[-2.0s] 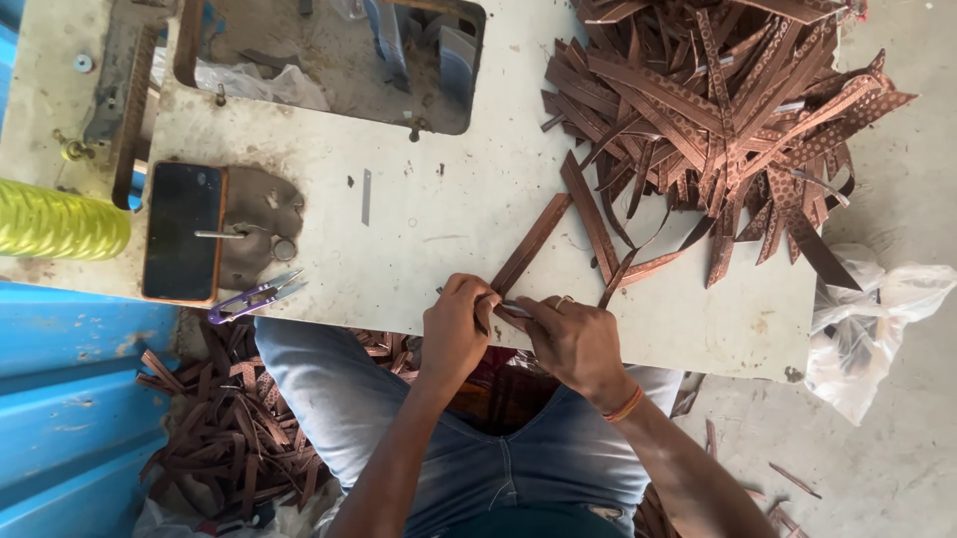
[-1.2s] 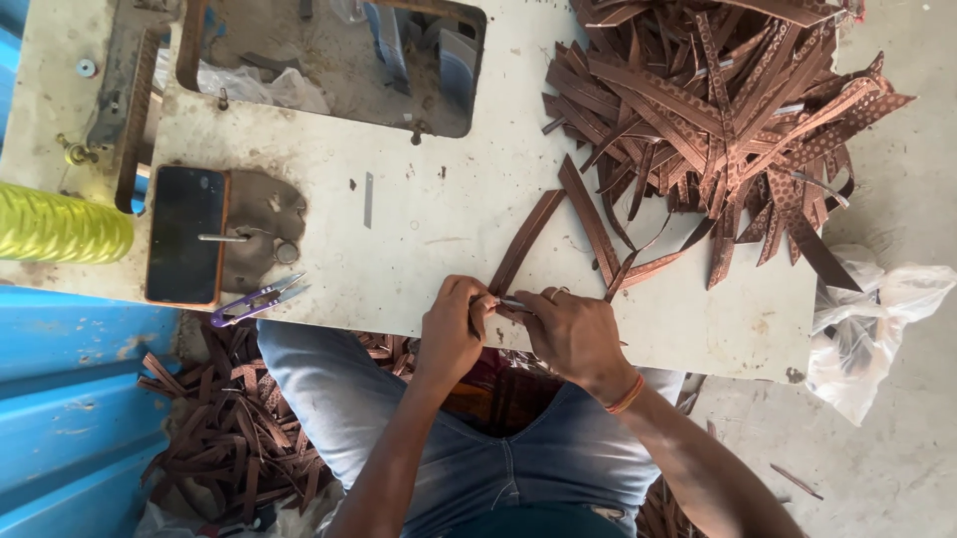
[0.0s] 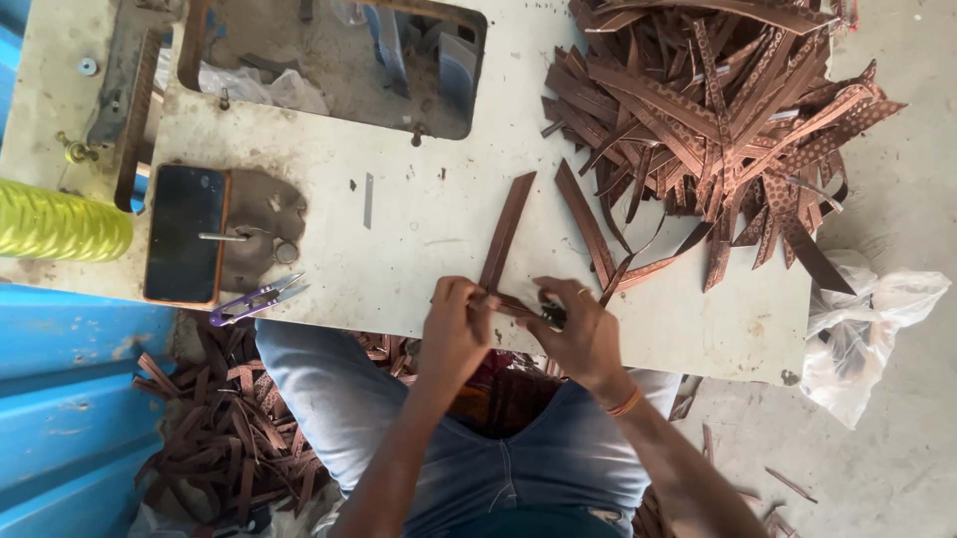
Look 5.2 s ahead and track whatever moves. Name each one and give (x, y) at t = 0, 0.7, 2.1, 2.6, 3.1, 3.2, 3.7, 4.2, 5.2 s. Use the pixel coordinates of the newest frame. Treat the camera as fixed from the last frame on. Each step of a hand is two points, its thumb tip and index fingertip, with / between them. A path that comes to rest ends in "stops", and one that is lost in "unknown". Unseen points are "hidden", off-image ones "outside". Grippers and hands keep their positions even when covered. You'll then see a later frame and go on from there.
dark green thread snips: (544, 311) (517, 312) (521, 308) (389, 429) (618, 302) (565, 312) (553, 315) (560, 322) (545, 315)
brown V-shaped sandal strap: (490, 287) (490, 288) (491, 287) (339, 359) hidden hidden hidden hidden hidden
brown V-shaped sandal strap: (610, 279) (610, 279) (610, 279) (610, 279) (602, 292) (540, 300) (528, 293) stops
left hand: (494, 300)/(480, 300) (477, 293)/(472, 294) (462, 291)/(466, 291) (472, 368)/(474, 369) (528, 384)/(524, 383) (536, 356)/(535, 351) (507, 327)/(516, 292) (529, 308)/(522, 301) (519, 303)/(512, 290)
right hand: (519, 320)/(537, 286) (512, 319)/(515, 292) (511, 315)/(521, 287) (385, 444)/(373, 411) (612, 298)/(621, 280) (571, 315)/(573, 291) (532, 309)/(548, 301) (560, 331)/(562, 302) (556, 323)/(553, 306)

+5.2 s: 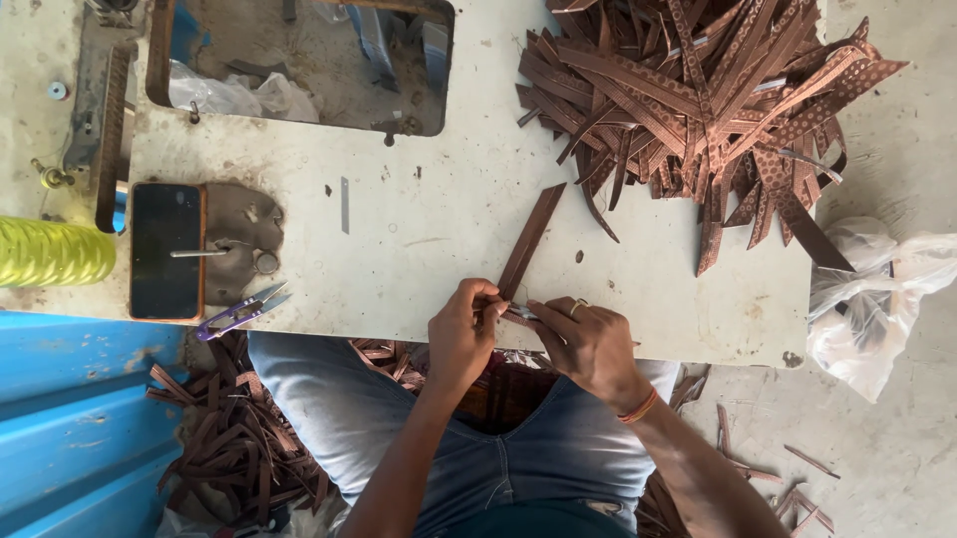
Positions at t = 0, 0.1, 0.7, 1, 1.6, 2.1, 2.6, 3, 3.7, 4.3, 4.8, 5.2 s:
dark green thread snips: (525, 314) (524, 314) (520, 307) (524, 307) (549, 313) (548, 314) (530, 303) (521, 305) (524, 307) (516, 303) stops
left hand: (500, 303)/(491, 289) (501, 303)/(491, 290) (501, 299)/(493, 291) (491, 296)/(491, 291) (503, 307)/(499, 299) (519, 293)/(507, 292) (498, 297)/(494, 296) (502, 298)/(495, 299) (493, 298)/(489, 301) (493, 304)/(490, 303) (487, 300)/(488, 301) (487, 298)/(489, 300)
right hand: (536, 321)/(532, 304) (539, 321)/(535, 308) (541, 313)/(533, 304) (535, 313)/(534, 303) (536, 316)/(542, 290) (533, 318)/(543, 288) (539, 314)/(542, 291) (534, 311)/(528, 299) (528, 313)/(528, 304) (528, 299)/(529, 299) (523, 312)/(521, 300) (538, 314)/(520, 296)

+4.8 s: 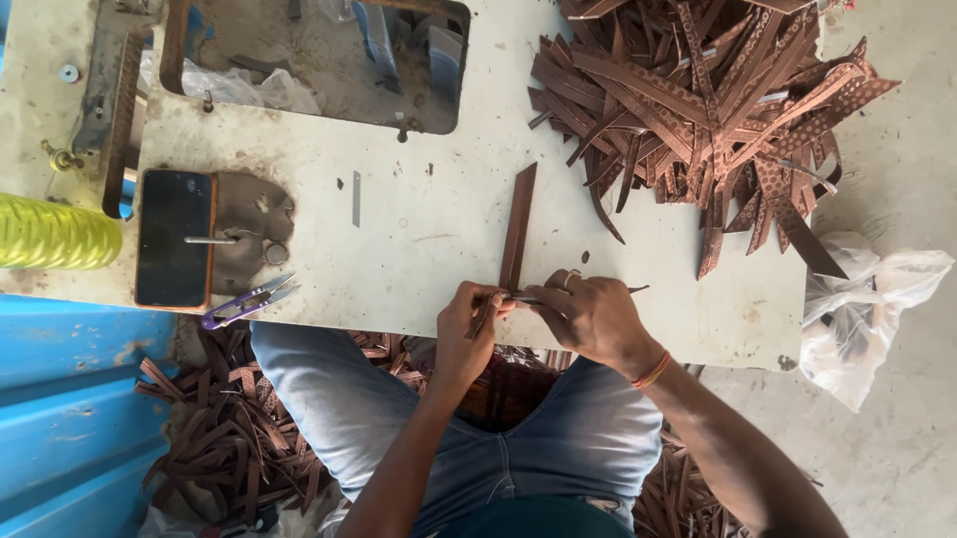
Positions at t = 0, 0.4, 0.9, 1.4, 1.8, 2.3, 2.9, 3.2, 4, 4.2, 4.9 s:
dark green thread snips: (526, 300) (524, 301) (528, 300) (557, 302) (557, 299) (539, 305) (526, 299) (522, 298) (519, 296) (541, 296) (482, 309)
brown V-shaped sandal strap: (508, 288) (510, 289) (510, 289) (499, 286) (509, 282) (509, 285) (510, 287) (509, 287) (505, 287) (505, 286) (213, 456)
left hand: (496, 295)/(497, 297) (496, 293)/(498, 295) (500, 298)/(499, 297) (491, 290)/(486, 285) (503, 284)/(496, 284) (497, 294)/(493, 290) (499, 307)/(494, 293) (500, 303)/(494, 294) (476, 287)/(480, 289) (472, 287)/(478, 289) (468, 366)/(456, 359)
right hand: (533, 306)/(531, 295) (546, 310)/(529, 292) (532, 308)/(532, 293) (531, 304)/(547, 274) (536, 308)/(553, 285) (535, 300)/(543, 274) (520, 301)/(523, 293) (516, 297)/(520, 290) (519, 297)/(523, 296) (524, 304)/(543, 280) (459, 330)/(452, 297)

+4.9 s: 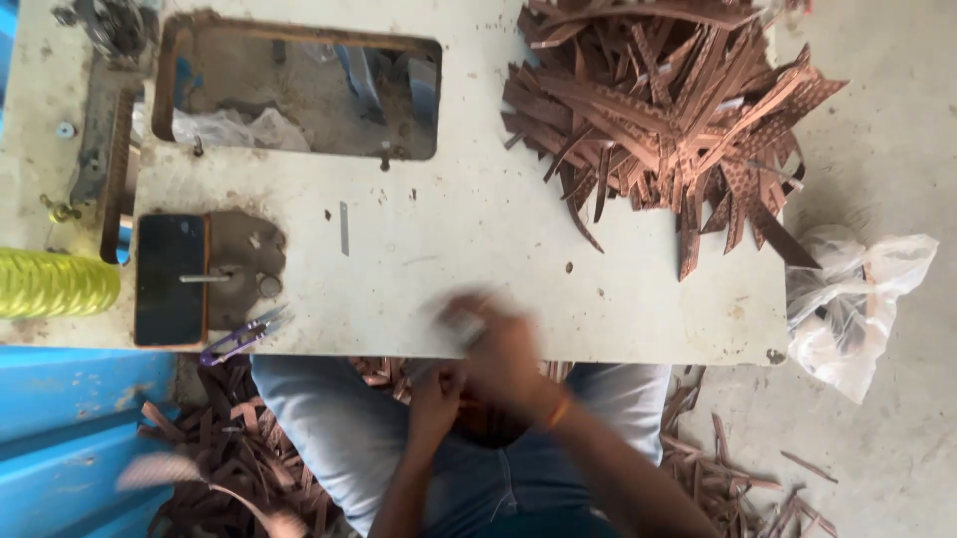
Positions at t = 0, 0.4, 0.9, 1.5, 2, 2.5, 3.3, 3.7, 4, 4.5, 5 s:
dark green thread snips: (467, 321) (674, 137) (548, 321) (533, 279) (533, 300) (546, 312) (508, 304) (515, 305) (510, 302) (506, 303) (526, 276)
brown V-shaped sandal strap: hidden (679, 117) (502, 282) (489, 292) stops
left hand: (462, 380)/(451, 374) (477, 380)/(466, 373) (486, 370)/(485, 370) (492, 307)/(487, 294) (497, 311)/(492, 295) (489, 295)/(490, 291) (489, 296)/(491, 293) (492, 299)/(489, 294) (482, 291)/(484, 290) (481, 295)/(486, 291) (494, 303)/(489, 296)
right hand: (446, 344)/(437, 312) (667, 142)/(694, 131) (527, 320)/(525, 312) (524, 280)/(528, 256) (505, 307)/(507, 290) (528, 311)/(530, 282) (524, 310)/(511, 298) (521, 313)/(519, 298) (518, 308)/(515, 297) (519, 302)/(512, 299) (511, 283)/(518, 252)

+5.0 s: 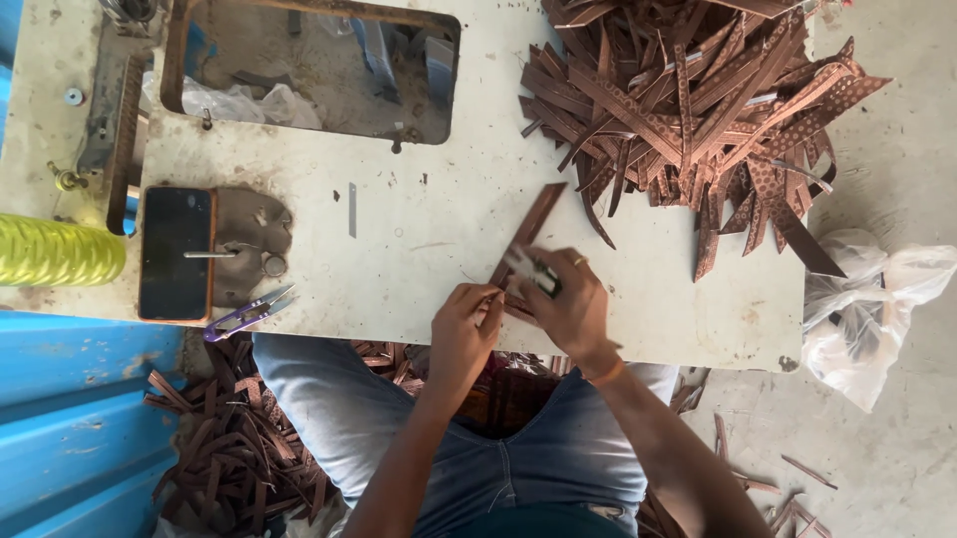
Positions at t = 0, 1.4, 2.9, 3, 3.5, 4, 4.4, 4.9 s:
dark green thread snips: (537, 273) (512, 301) (506, 301) (502, 301) (553, 293) (572, 298) stops
brown V-shaped sandal strap: (499, 285) (497, 289) (486, 291) (485, 290) (492, 299) (521, 284) (515, 282) (509, 287)
left hand: (502, 299)/(497, 292) (496, 300)/(490, 302) (478, 295)/(481, 298) (477, 296)/(481, 299) (484, 303)/(485, 304) (452, 285)/(448, 282) (526, 290)/(502, 284) (498, 289)/(493, 291)
right hand: (521, 280)/(530, 248) (519, 300)/(520, 299) (516, 307)/(507, 291) (511, 304)/(502, 291) (534, 302)/(543, 263) (556, 302)/(571, 291) (542, 302)/(565, 289) (544, 303)/(561, 272)

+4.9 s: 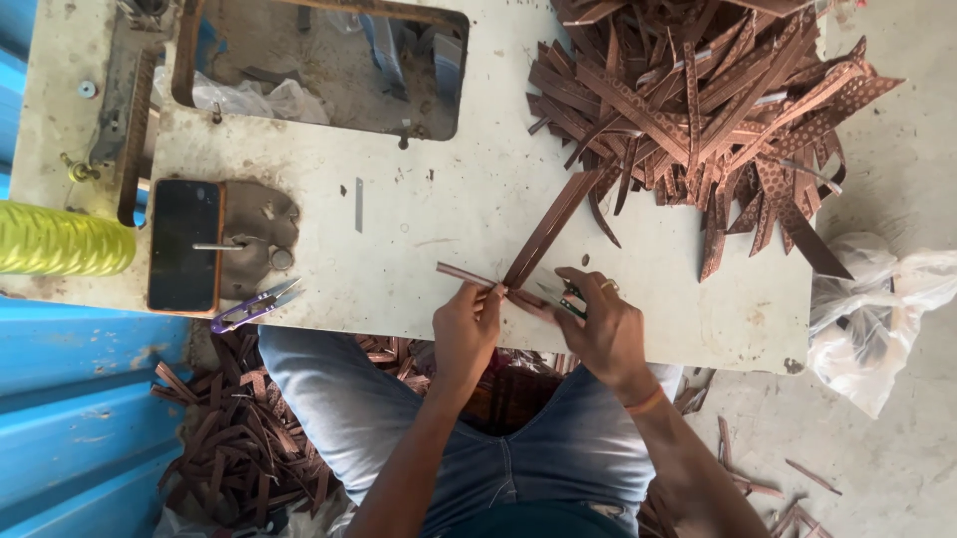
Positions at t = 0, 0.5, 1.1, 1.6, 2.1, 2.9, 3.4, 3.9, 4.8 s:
dark green thread snips: (568, 300) (536, 303) (538, 300) (537, 300) (540, 301) (535, 296) (527, 299) (526, 296) (373, 446)
brown V-shaped sandal strap: (511, 287) (518, 281) (522, 280) (521, 282) (519, 284) (515, 284) (514, 283) (515, 284) (275, 462)
left hand: (501, 289)/(495, 291) (511, 283)/(503, 284) (514, 285)/(505, 290) (504, 282)/(496, 283) (506, 292)/(500, 284) (497, 287)/(491, 280) (498, 285)/(492, 281) (498, 287)/(492, 280) (476, 379)/(469, 375)
right hand: (546, 304)/(564, 273) (529, 304)/(536, 291) (529, 300)/(530, 290) (534, 307)/(539, 290) (534, 303)/(537, 291) (531, 299)/(533, 291) (524, 300)/(527, 295) (524, 298)/(530, 294) (387, 436)/(352, 394)

